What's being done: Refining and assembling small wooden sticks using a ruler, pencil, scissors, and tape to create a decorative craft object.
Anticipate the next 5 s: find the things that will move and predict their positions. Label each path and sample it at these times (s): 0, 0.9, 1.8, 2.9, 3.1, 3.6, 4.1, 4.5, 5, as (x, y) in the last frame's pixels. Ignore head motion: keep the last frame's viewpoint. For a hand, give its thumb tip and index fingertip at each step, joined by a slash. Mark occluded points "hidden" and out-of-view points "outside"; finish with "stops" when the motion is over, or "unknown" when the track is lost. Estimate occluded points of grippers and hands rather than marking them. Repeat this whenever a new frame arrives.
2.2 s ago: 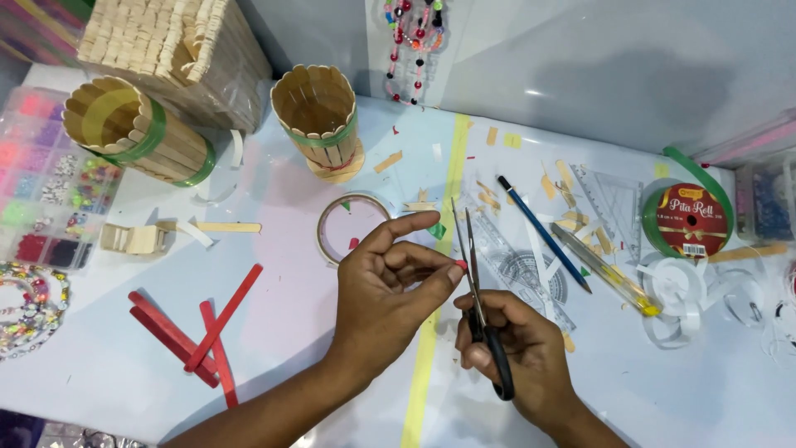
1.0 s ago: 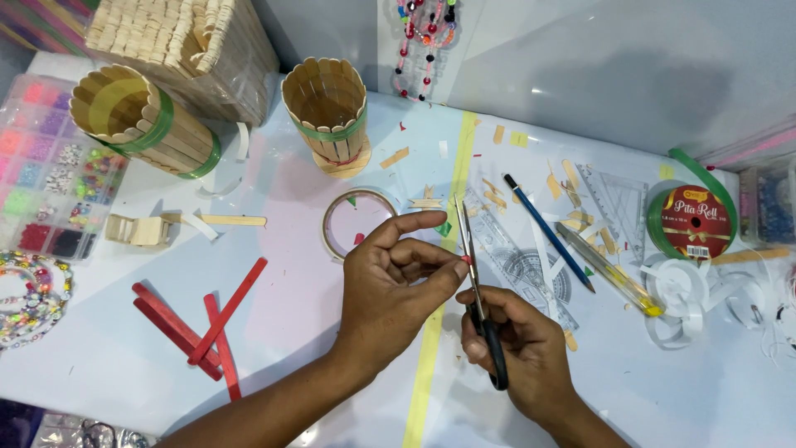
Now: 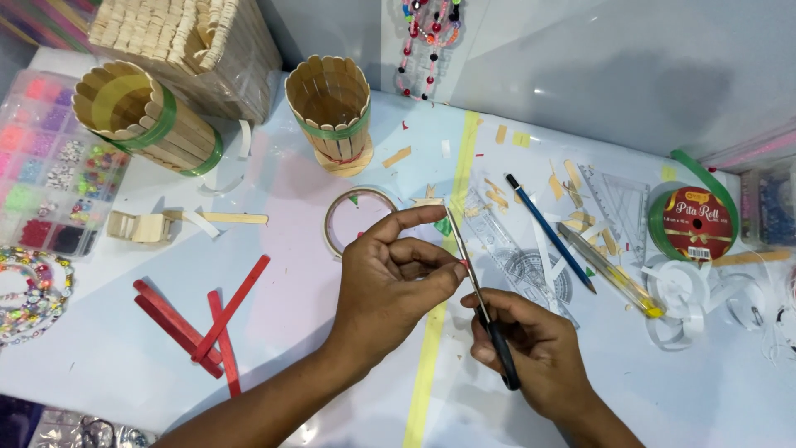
black-handled scissors: (481, 304) (483, 305) (483, 306) (526, 281) (540, 274) (552, 271) (502, 300) (483, 313) (481, 310)
tiny red piece: (464, 264) (468, 270) (463, 274) hidden hidden (501, 302) (478, 270) stops
left hand: (463, 269)/(446, 214) (458, 278)/(451, 212) (463, 280)/(450, 211) (484, 323)/(494, 235) (495, 309)/(489, 228) (504, 303)/(494, 240) (473, 275)/(454, 213) stops
right hand: (469, 347)/(466, 305) (480, 350)/(469, 308) (482, 352)/(471, 308) (490, 318)/(506, 282) (498, 310)/(518, 276) (503, 300)/(530, 269) (486, 336)/(480, 295) (468, 346)/(462, 306) (466, 343)/(461, 301)

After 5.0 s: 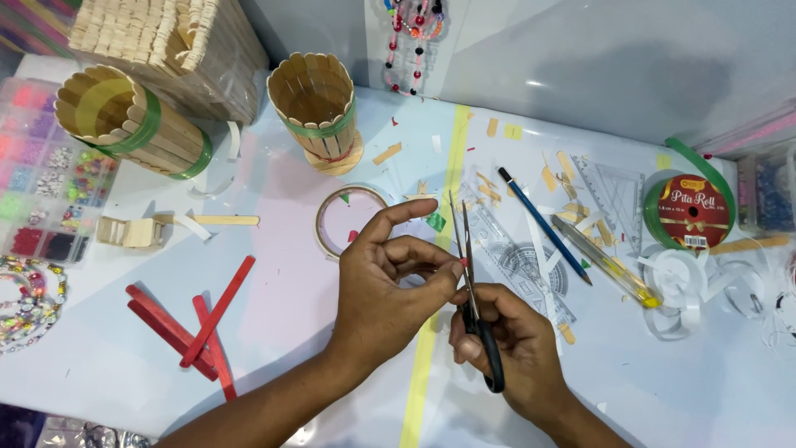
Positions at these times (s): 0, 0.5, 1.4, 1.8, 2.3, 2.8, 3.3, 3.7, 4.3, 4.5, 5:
black-handled scissors: (473, 305) (472, 303) (471, 299) (472, 299) (476, 291) (472, 295) (472, 291) (535, 267) (549, 263) (549, 267) (504, 289)
tiny red piece: (463, 263) (462, 262) (458, 260) (457, 262) (462, 254) (459, 258) (456, 259) (478, 286) (496, 295) (494, 294) (475, 274)
left hand: (461, 268)/(438, 209) (456, 268)/(435, 207) (452, 265)/(431, 204) (445, 272)/(433, 203) (457, 263)/(435, 202) (454, 260)/(430, 202) (453, 263)/(427, 200) (475, 289)/(460, 205) (495, 303)/(481, 230) (498, 300)/(480, 231) (472, 277)/(449, 213)
right hand: (458, 338)/(454, 297) (457, 337)/(452, 299) (458, 340)/(454, 300) (462, 342)/(457, 303) (463, 334)/(460, 295) (457, 337)/(455, 297) (463, 338)/(460, 296) (493, 304)/(512, 268) (502, 297)/(525, 264) (497, 296)/(526, 268) (480, 323)/(481, 288)

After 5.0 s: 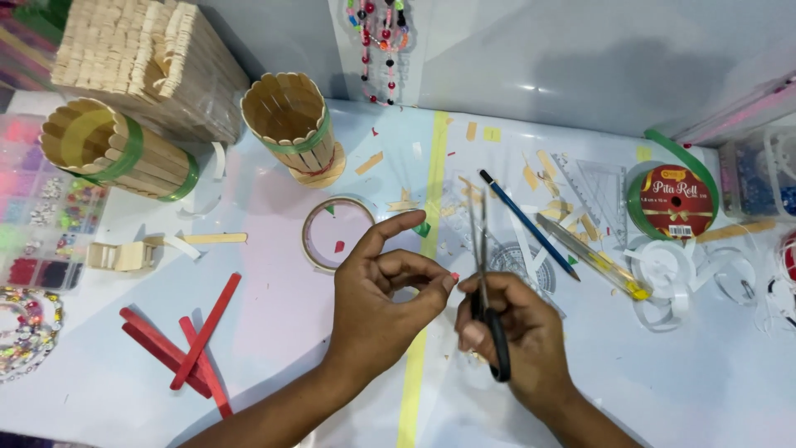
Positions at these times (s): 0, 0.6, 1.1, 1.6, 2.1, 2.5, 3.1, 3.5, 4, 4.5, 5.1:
black-handled scissors: (484, 290) (458, 310) (456, 306) (456, 304) (457, 301) (457, 299) (458, 299) (461, 302) (459, 301) (462, 301) (464, 311)
tiny red piece: (454, 276) (446, 267) (443, 265) (442, 264) (442, 266) (442, 265) (441, 268) (442, 275) (442, 276) (445, 273) (445, 284)
left hand: (451, 280)/(426, 218) (440, 272)/(413, 213) (439, 270)/(415, 214) (435, 269)/(412, 214) (436, 271)/(410, 211) (436, 269)/(411, 214) (435, 273)/(411, 211) (438, 279)/(412, 203) (436, 279)/(409, 199) (442, 275)/(416, 204) (441, 290)/(422, 204)
right hand: (461, 325)/(464, 290) (441, 342)/(438, 306) (440, 338)/(435, 303) (438, 339)/(437, 303) (443, 340)/(439, 306) (442, 339)/(441, 303) (448, 342)/(442, 306) (456, 347)/(444, 311) (455, 349)/(446, 313) (454, 347)/(446, 306) (461, 355)/(450, 320)

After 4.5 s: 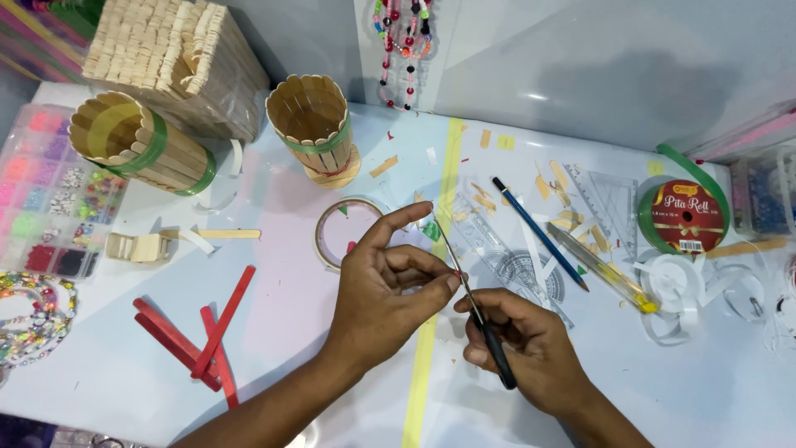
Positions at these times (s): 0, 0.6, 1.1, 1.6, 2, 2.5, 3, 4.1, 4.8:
black-handled scissors: (474, 305) (475, 315) (477, 317) (478, 320) (498, 306) (483, 318) (482, 320) (560, 247) (569, 238)
tiny red piece: (460, 276) (459, 288) (457, 292) (457, 287) (456, 283) (456, 286) (456, 291) (451, 254) hidden
left hand: (457, 278)/(433, 207) (455, 293)/(438, 208) (452, 296)/(441, 212) (451, 301)/(441, 216) (455, 288)/(439, 207) (455, 293)/(443, 208) (452, 296)/(445, 213) (445, 258)/(457, 243) (440, 253)/(453, 237)
right hand: (464, 350)/(457, 310) (472, 358)/(460, 323) (474, 363)/(463, 327) (477, 366)/(466, 328) (499, 347)/(481, 310) (484, 364)/(469, 324) (485, 369)/(471, 330) (549, 279)/(574, 241) (555, 272)/(583, 244)

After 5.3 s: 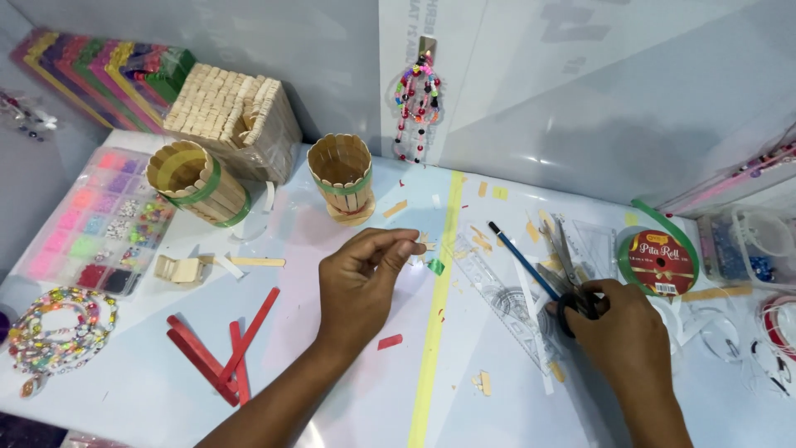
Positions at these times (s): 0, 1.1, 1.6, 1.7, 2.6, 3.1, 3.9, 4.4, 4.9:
small wooden cross: (424, 245) (424, 245) (424, 245) (424, 245) (446, 248) (517, 311) (504, 317) (510, 304) (511, 305)
left hand: (409, 245)/(415, 235) (481, 313)/(488, 306) (416, 249)/(412, 246) (414, 249)/(414, 245) (433, 251)/(431, 256) (511, 319)/(503, 315) (490, 311)/(494, 289) (500, 311)/(502, 313) (498, 309)/(498, 311)
right hand: (556, 307)/(583, 292) (499, 320)/(499, 316) (521, 316)/(521, 309) (521, 315)/(522, 310) (526, 314)/(527, 308) (519, 338)/(520, 336) (506, 337)/(507, 332) (506, 324)/(509, 319) (513, 321)/(516, 312)

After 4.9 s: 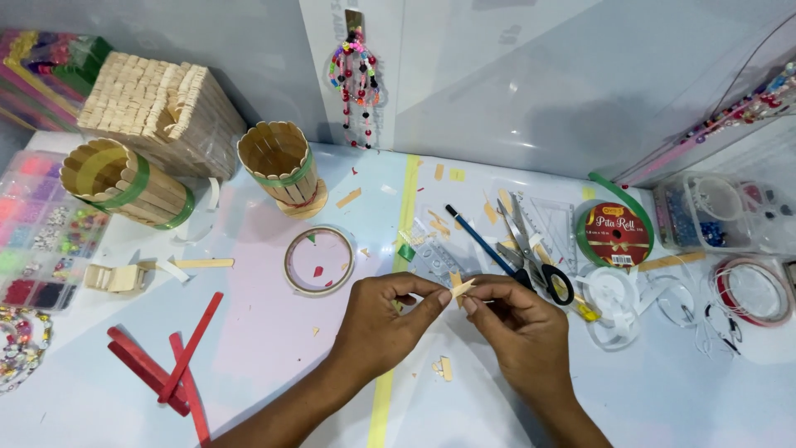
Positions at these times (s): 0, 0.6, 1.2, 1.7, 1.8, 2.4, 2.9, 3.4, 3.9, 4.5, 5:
tiny red piece: hidden hidden hidden hidden hidden (449, 313) hidden hidden hidden (416, 334) (416, 334)
small wooden cross: (461, 289) (462, 289) (465, 295) (463, 297) (463, 298) (453, 298) (451, 297) (446, 302) (430, 304) stops
roll of white tape: (318, 260) (318, 260) (318, 260) (318, 260) (318, 260) (318, 260) (318, 260) (318, 260) (321, 259) (422, 283) (472, 267)
left hand: (448, 294)/(450, 296) (455, 300)/(457, 302) (453, 302)/(457, 302) (455, 300)/(460, 296) (456, 301)/(459, 300) (446, 300)/(448, 305) (445, 296)/(451, 298) (434, 309)/(442, 308) (341, 287)/(339, 263) (427, 289)/(431, 282) (397, 249)/(416, 243)
right hand: (466, 305)/(468, 295) (467, 299)/(470, 292) (468, 300)/(477, 281) (467, 301)/(476, 295) (464, 303)/(474, 296) (457, 308)/(460, 298) (455, 307)/(453, 288) (474, 300)/(472, 290) (473, 305)/(468, 294) (448, 306)/(474, 247) (499, 285)/(496, 268)

